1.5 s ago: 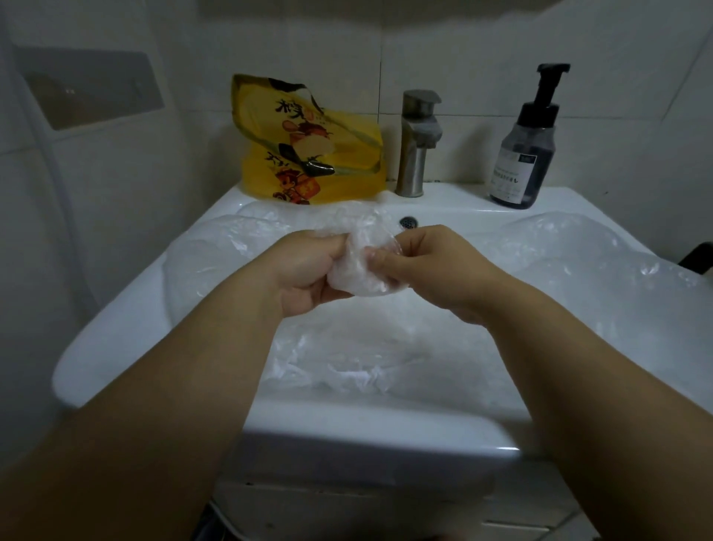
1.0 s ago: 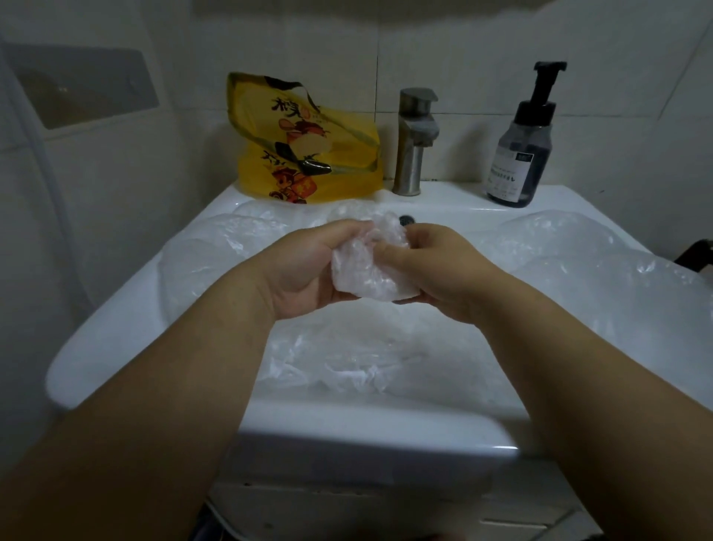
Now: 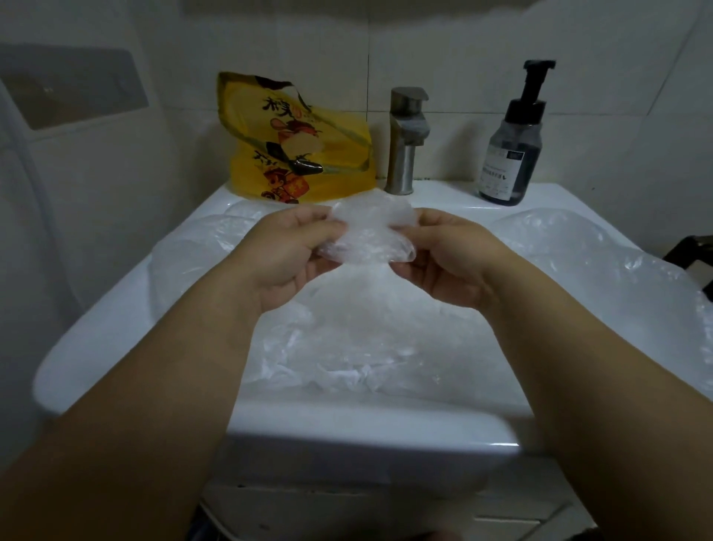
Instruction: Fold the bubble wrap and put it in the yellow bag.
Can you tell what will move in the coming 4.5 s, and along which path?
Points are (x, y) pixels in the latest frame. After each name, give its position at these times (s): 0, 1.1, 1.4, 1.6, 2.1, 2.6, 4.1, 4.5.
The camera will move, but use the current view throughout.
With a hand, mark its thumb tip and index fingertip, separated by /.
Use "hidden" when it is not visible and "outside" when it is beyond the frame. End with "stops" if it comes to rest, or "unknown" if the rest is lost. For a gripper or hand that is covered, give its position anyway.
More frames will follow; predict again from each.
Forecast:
clear plastic wrap piece: (370, 231) (368, 242) (357, 187) (340, 209) (342, 228) (348, 221) (365, 219) (364, 215)
left hand: (346, 223)/(357, 214) (353, 239)/(346, 200) (391, 210)/(396, 225) (386, 216)/(407, 231) (335, 180)/(377, 199) (337, 192)/(340, 198) (350, 216)/(345, 191) (347, 211)/(347, 209)
right hand: (384, 231)/(378, 217) (371, 262)/(370, 249) (368, 230)/(362, 239) (349, 251)/(342, 255) (345, 253)/(346, 261) (363, 236)/(356, 237) (387, 214)/(387, 197) (385, 212)/(388, 228)

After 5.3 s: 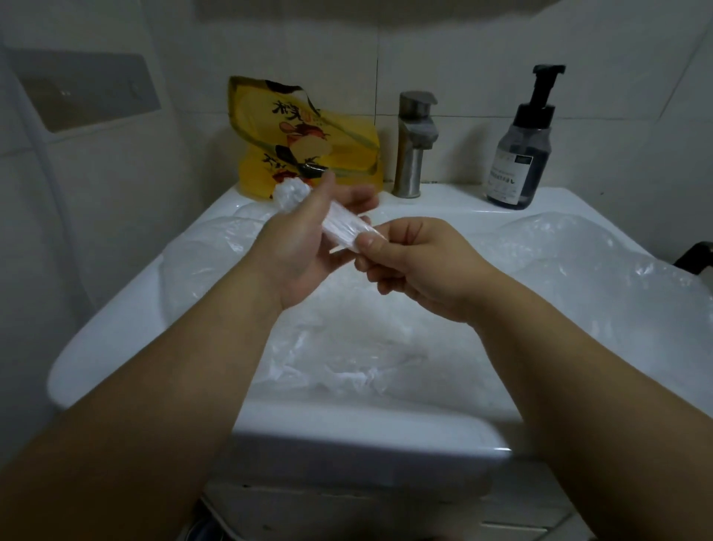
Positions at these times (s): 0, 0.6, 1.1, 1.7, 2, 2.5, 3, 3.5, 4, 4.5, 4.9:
clear plastic wrap piece: (338, 221) (319, 161) (299, 129) hidden hidden hidden hidden hidden hidden hidden hidden
clear plastic wrap piece: hidden hidden hidden hidden hidden hidden hidden (435, 256) (390, 221) (374, 276) (365, 266)
left hand: (332, 175)/(375, 196) (292, 100)/(317, 141) (281, 135)/(285, 138) (263, 128)/(275, 114) (325, 184)/(313, 173) (320, 173)/(312, 178) (334, 202)/(331, 188) (384, 244)/(386, 216) (380, 223)/(367, 222) (376, 224)/(364, 220) (321, 216)/(318, 238)
right hand: (355, 240)/(348, 252) (341, 165)/(337, 181) (316, 114)/(317, 121) (257, 111)/(286, 133) (313, 103)/(308, 103) (323, 122)/(325, 78) (351, 180)/(355, 170) (424, 236)/(418, 248) (418, 171)/(384, 195) (379, 228)/(376, 226) (405, 206)/(380, 217)

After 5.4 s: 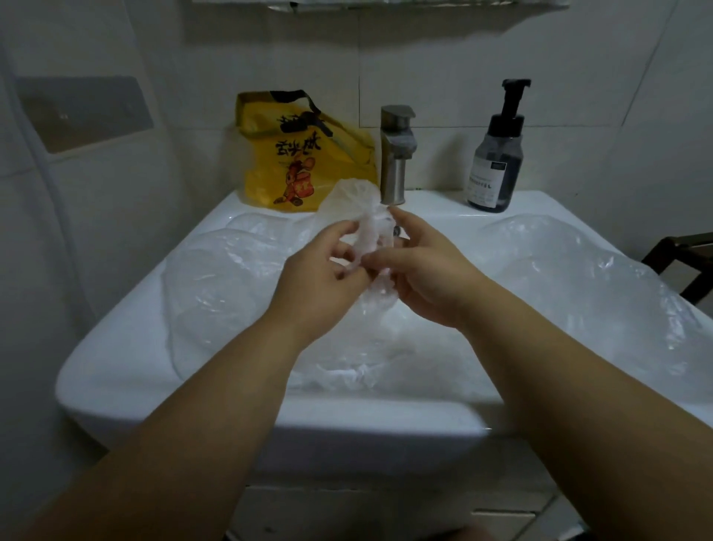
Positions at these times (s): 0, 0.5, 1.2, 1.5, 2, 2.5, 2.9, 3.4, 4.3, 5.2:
clear plastic wrap piece: (365, 240) (357, 268) (347, 269) (374, 280) (366, 274) (369, 267) (362, 267) (385, 271) (367, 282) (386, 291)
left hand: (379, 255)/(366, 215) (308, 246)/(292, 197) (306, 225)/(318, 192) (319, 236)/(323, 253) (341, 232)/(334, 253) (317, 202)/(335, 216) (315, 204)/(320, 207) (321, 251)/(286, 202) (364, 234)/(366, 243) (378, 257)/(378, 277)
right hand: (356, 260)/(372, 212) (395, 254)/(408, 235) (352, 286)/(367, 280) (425, 243)/(412, 233) (399, 236)/(392, 239) (414, 194)/(390, 218) (403, 216)/(387, 211) (403, 221)/(402, 203) (387, 238)/(382, 229) (432, 184)/(404, 213)

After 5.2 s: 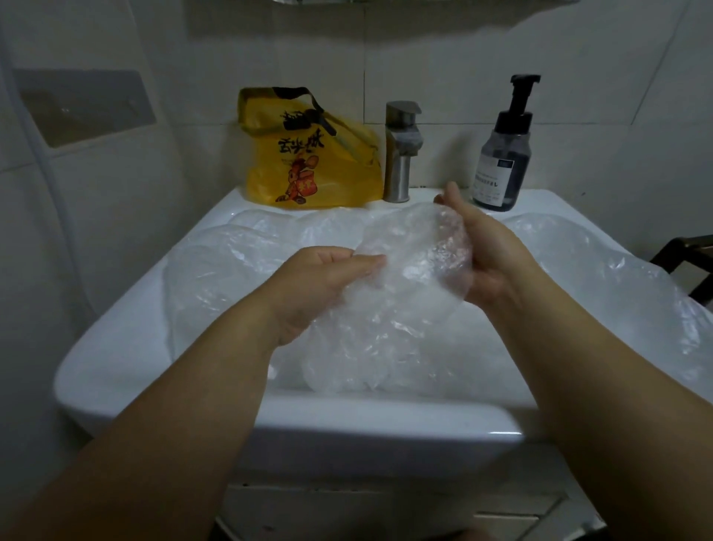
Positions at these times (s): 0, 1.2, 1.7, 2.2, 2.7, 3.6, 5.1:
clear plastic wrap piece: (390, 290) (355, 230) (365, 245) (361, 243) (378, 231) (342, 201) (352, 267)
left hand: (383, 255)/(382, 276) (294, 198)/(323, 213) (320, 231)/(323, 204) (313, 221)/(314, 216) (336, 208)/(342, 223) (303, 180)/(340, 202) (329, 252)/(334, 252)
right hand: (439, 181)/(410, 211) (414, 196)/(397, 215) (414, 212)/(407, 202) (412, 222)/(414, 231) (439, 205)/(438, 202) (395, 214)/(385, 227) (340, 286)/(329, 268)

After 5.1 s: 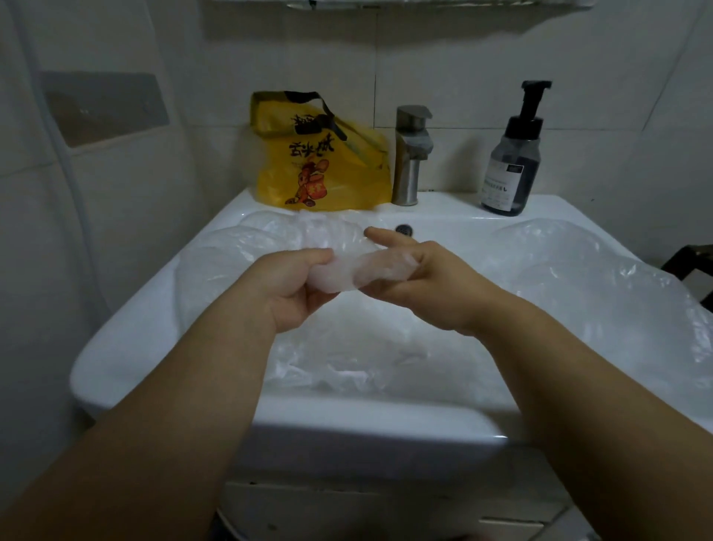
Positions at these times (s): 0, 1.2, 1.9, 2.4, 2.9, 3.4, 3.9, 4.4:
clear plastic wrap piece: (362, 269) (365, 256) (387, 260) (386, 266) (378, 249) (341, 225) (346, 239) (361, 235)
left hand: (339, 254)/(344, 254) (346, 228)/(359, 228) (357, 271)/(369, 248) (348, 242)/(362, 254) (360, 234)/(337, 197) (378, 232)/(399, 239) (333, 197)/(337, 201) (338, 210)/(348, 212)
right hand: (351, 288)/(340, 270) (361, 255)/(368, 252) (404, 248)/(405, 241) (395, 229)/(398, 249) (381, 270)/(384, 275) (364, 251)/(356, 275) (363, 259)/(358, 275) (383, 240)/(384, 228)

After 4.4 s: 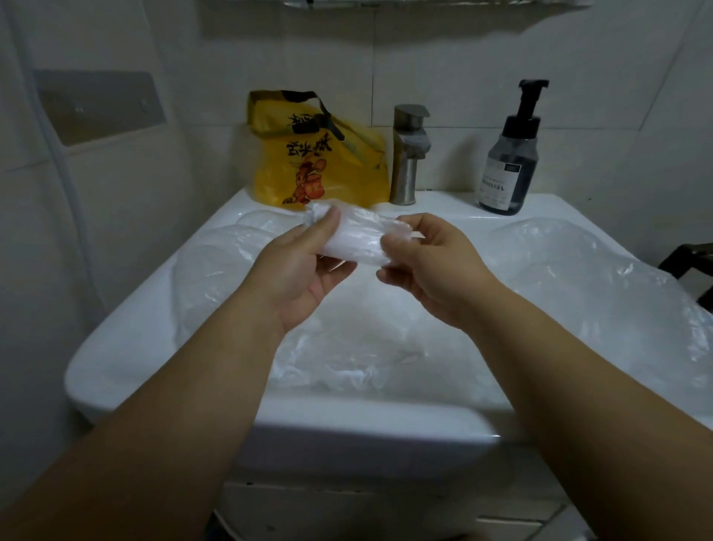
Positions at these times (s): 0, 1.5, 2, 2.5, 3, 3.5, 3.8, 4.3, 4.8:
clear plastic wrap piece: (359, 234) (366, 242) (333, 231) (334, 243) (347, 236) (348, 228) (320, 174) (293, 87) hidden
left hand: (336, 209)/(346, 211) (350, 230)/(340, 221) (403, 232)/(409, 269) (319, 192)/(350, 213) (322, 194)/(325, 213) (305, 182)/(318, 222) (280, 145)/(292, 162) (239, 83)/(240, 84) (243, 115)/(252, 117)
right hand: (381, 239)/(382, 227) (386, 248)/(384, 258) (362, 256)/(360, 280) (350, 258)/(356, 286) (370, 237)/(363, 259) (373, 227)/(370, 250) (354, 181)/(350, 203) (321, 70)/(321, 84) (305, 118)/(303, 119)

